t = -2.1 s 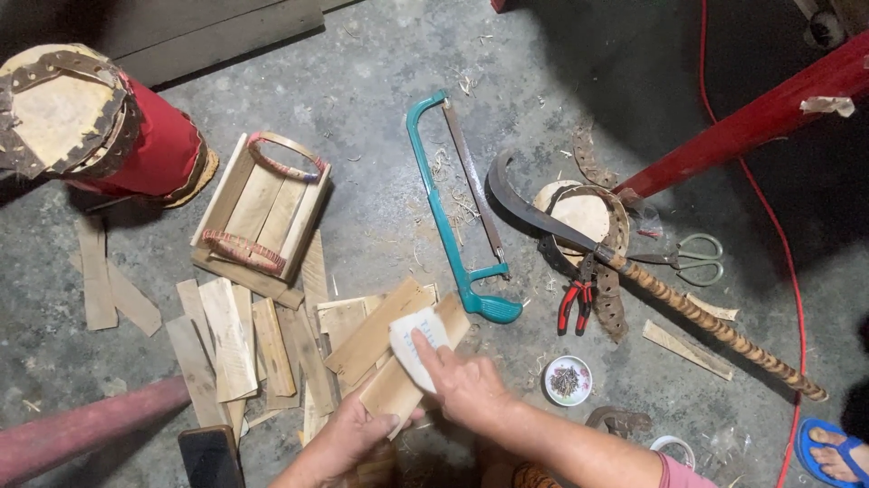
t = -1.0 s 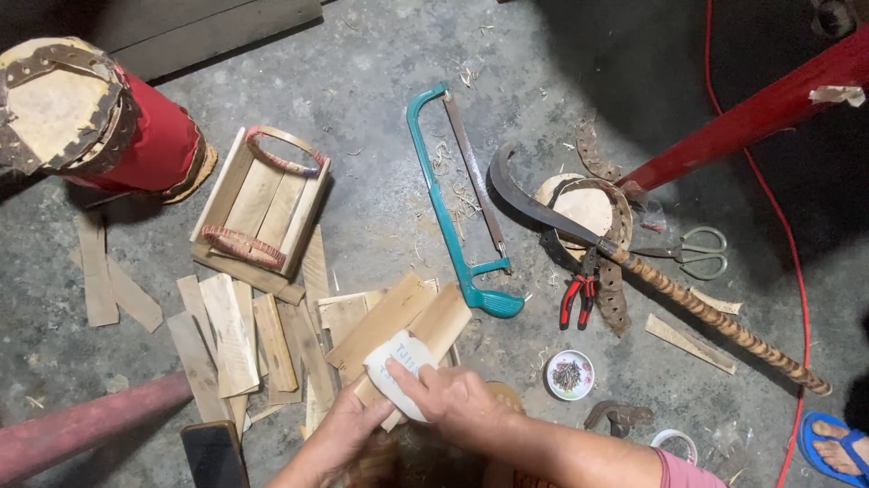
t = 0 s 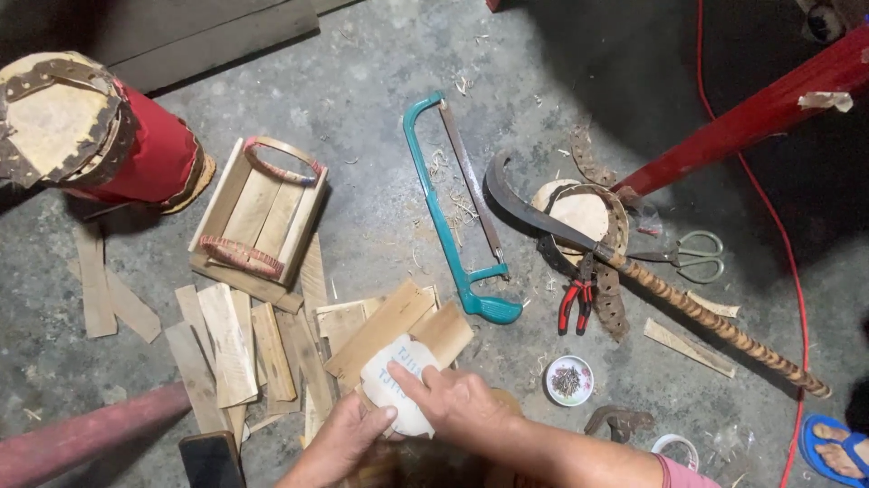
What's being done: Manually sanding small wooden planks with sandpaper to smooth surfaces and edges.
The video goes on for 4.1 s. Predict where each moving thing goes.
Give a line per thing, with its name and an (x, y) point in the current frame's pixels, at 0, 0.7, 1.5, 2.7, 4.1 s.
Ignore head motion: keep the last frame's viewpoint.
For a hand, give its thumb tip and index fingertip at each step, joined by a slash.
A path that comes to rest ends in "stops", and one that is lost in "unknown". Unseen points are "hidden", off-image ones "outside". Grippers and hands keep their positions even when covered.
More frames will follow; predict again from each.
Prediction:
white-backed sandpaper piece: (401, 384) (430, 341) (420, 320) (458, 312) (391, 404)
thin pale wooden plank: (414, 365) (400, 376) (391, 376) (377, 369) (379, 367)
left hand: (391, 412)/(402, 403) (387, 420)/(388, 400) (373, 405)/(382, 401) (362, 404)/(368, 386) (377, 412)/(379, 378)
right hand: (412, 403)/(399, 356) (444, 370)/(433, 317) (436, 334)/(422, 302) (468, 341)/(456, 296) (417, 423)/(382, 396)

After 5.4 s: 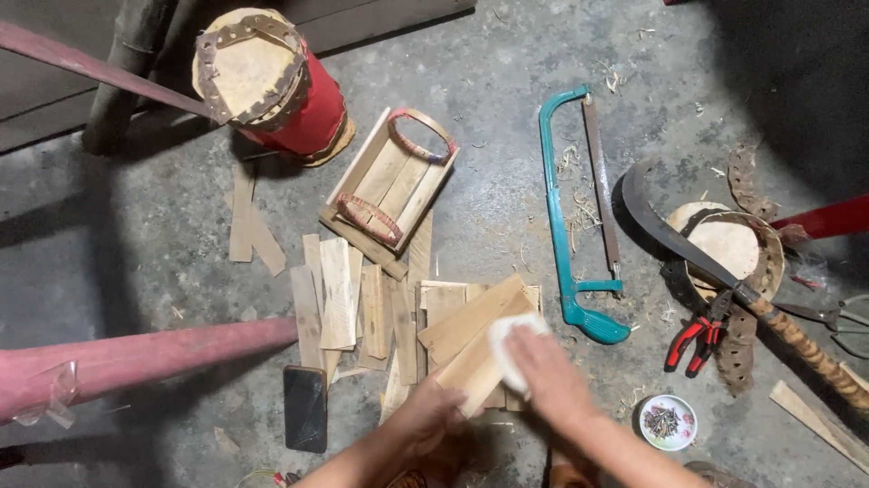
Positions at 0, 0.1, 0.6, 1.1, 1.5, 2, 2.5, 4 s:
white-backed sandpaper piece: (516, 348) (492, 372) (503, 350) (558, 311) (566, 314) (472, 371) (586, 301) (484, 372)
thin pale wooden plank: (482, 363) (487, 358) (487, 358) (497, 355) (478, 337) (488, 341) (513, 364) (476, 361)
left hand: (468, 397)/(467, 365) (473, 392)/(479, 361) (471, 389)/(476, 368) (467, 401)/(473, 359) (453, 377)/(451, 352) (466, 382)/(476, 385) (470, 382)/(500, 372) (464, 386)/(472, 355)
right hand: (527, 372)/(506, 336) (510, 395)/(480, 367) (529, 377)/(510, 325) (573, 353)/(561, 299) (571, 359)/(566, 309) (494, 382)/(465, 350) (581, 321)/(561, 327) (512, 390)/(483, 366)

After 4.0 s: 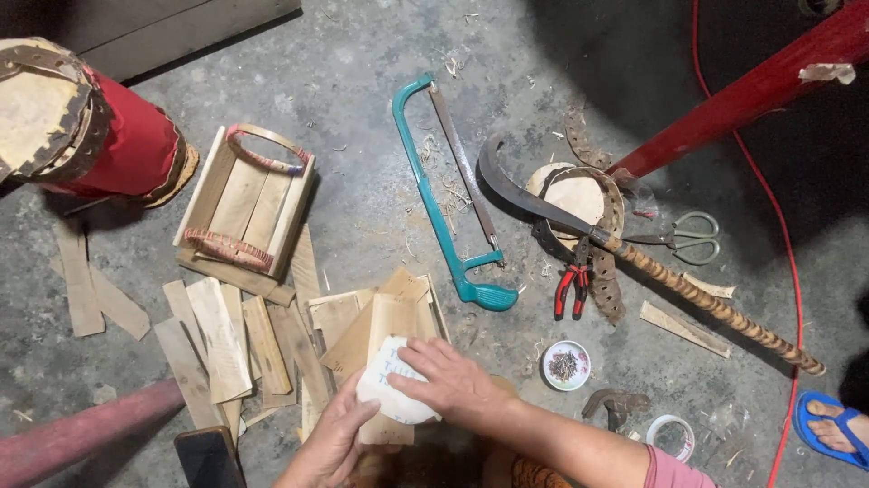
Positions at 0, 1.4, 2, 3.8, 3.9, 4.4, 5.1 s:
white-backed sandpaper piece: (395, 381) (418, 378) (480, 322) (478, 380) (476, 378) (480, 362) (551, 308)
thin pale wooden plank: (391, 369) (409, 350) (418, 364) (394, 337) stops
left hand: (378, 402)/(381, 366) (400, 405)/(406, 396) (392, 403)/(397, 393) unknown
right hand: (426, 389)/(392, 376) (420, 387)/(412, 372) (482, 318)/(472, 312) (476, 378)/(476, 364) (477, 376)/(477, 363) (480, 361)/(484, 349) (558, 323)/(555, 269)

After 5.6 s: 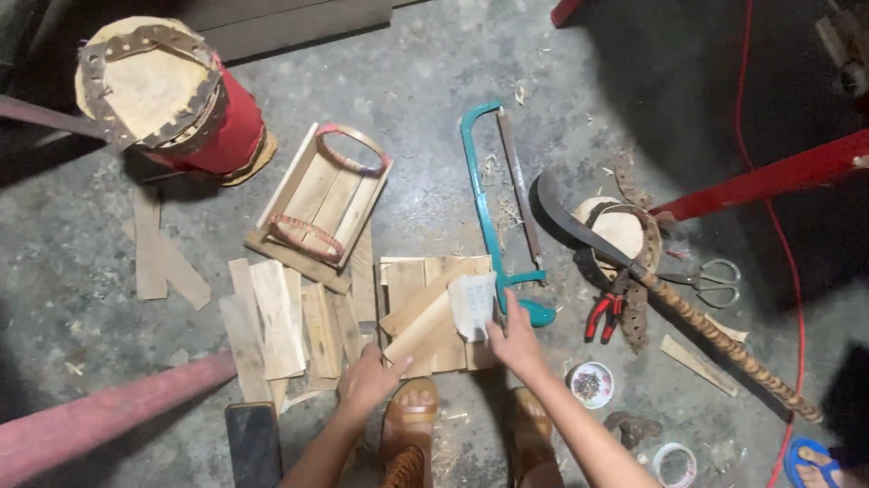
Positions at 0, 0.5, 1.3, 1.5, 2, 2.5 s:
white-backed sandpaper piece: (472, 304) (470, 314) (454, 344) (457, 346) (460, 358) (469, 320)
thin pale wooden plank: (428, 329) (428, 335) (452, 342) (456, 343) (461, 354) (445, 363)
left hand: (406, 360)/(376, 361) (414, 368)/(399, 364) (428, 398)/(441, 371) (429, 399)/(442, 372) (427, 410)/(450, 381) (422, 408)/(436, 387)
right hand: (492, 324)/(507, 292) (461, 351)/(467, 306) (452, 382)/(431, 344) (458, 366)/(430, 342) (466, 373)/(441, 341) (483, 336)/(467, 309)

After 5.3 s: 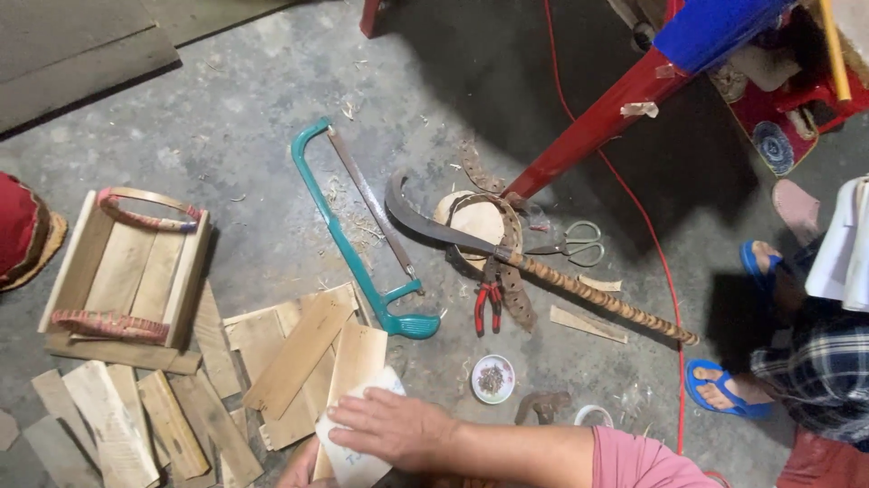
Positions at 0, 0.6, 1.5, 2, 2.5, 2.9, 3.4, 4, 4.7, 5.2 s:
white-backed sandpaper piece: (360, 431) (360, 440) (377, 409) (461, 291) (367, 439) (371, 401) (361, 360) (385, 355) (371, 361) (408, 295)
thin pale wooden plank: (350, 400) (369, 383) (362, 436) (335, 402) (360, 433) (348, 449) (356, 414) (349, 409) (335, 413) (340, 390)
left hand: outside/(333, 430) (357, 449)/(379, 419) (364, 475)/(367, 421) (340, 456)/(332, 416) (347, 483)/(346, 432) (340, 478)/(356, 433) (339, 474)/(349, 427) (328, 471)/(341, 411) (328, 449)/(333, 418) (320, 469)/(321, 424)
right hand: (372, 437)/(339, 425) (368, 427)/(349, 427) (380, 404)/(364, 398) (458, 326)/(445, 279) (371, 425)/(355, 418) (374, 401)/(365, 389) (382, 375)/(345, 360) (384, 357)/(364, 334) (365, 386)/(344, 360) (394, 324)/(381, 292)

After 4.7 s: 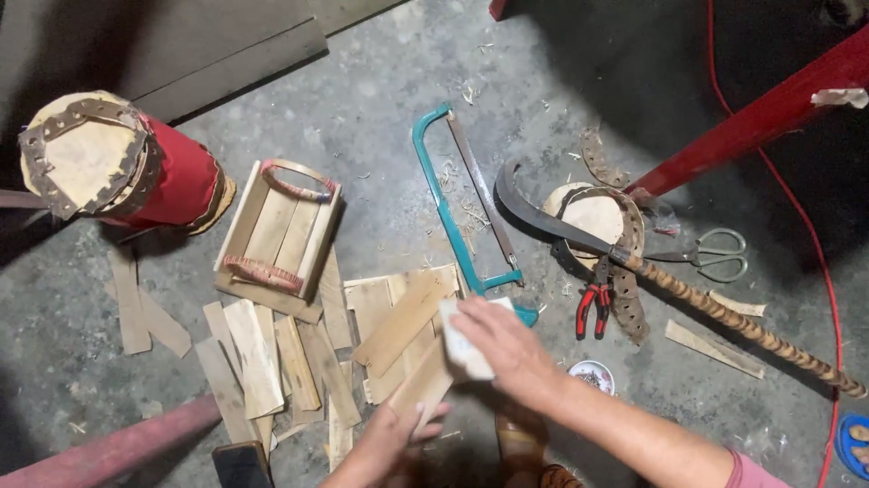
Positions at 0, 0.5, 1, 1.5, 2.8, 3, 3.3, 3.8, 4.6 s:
white-backed sandpaper piece: (471, 336) (514, 278) (437, 393) (461, 357) (444, 413) (473, 344) (480, 332) (470, 350) (478, 334)
thin pale wooden plank: (430, 377) (438, 357) (422, 352) (423, 355) (439, 399) (445, 408) (439, 407) (427, 400) (420, 393)
left hand: (421, 408)/(429, 381) (414, 424)/(418, 384) (392, 388)/(412, 378) (415, 415)/(418, 385) (424, 450)/(448, 414) (425, 462)/(449, 429) (421, 456)/(443, 421) (423, 443)/(435, 412) (411, 435)/(419, 386)
right hand: (463, 359)/(446, 330) (497, 304)/(488, 271) (448, 383)/(434, 363) (466, 364)/(445, 340) (455, 397)/(432, 390) (464, 363)/(438, 333) (466, 340)/(457, 316) (461, 369)/(438, 351) (480, 346)/(462, 321)

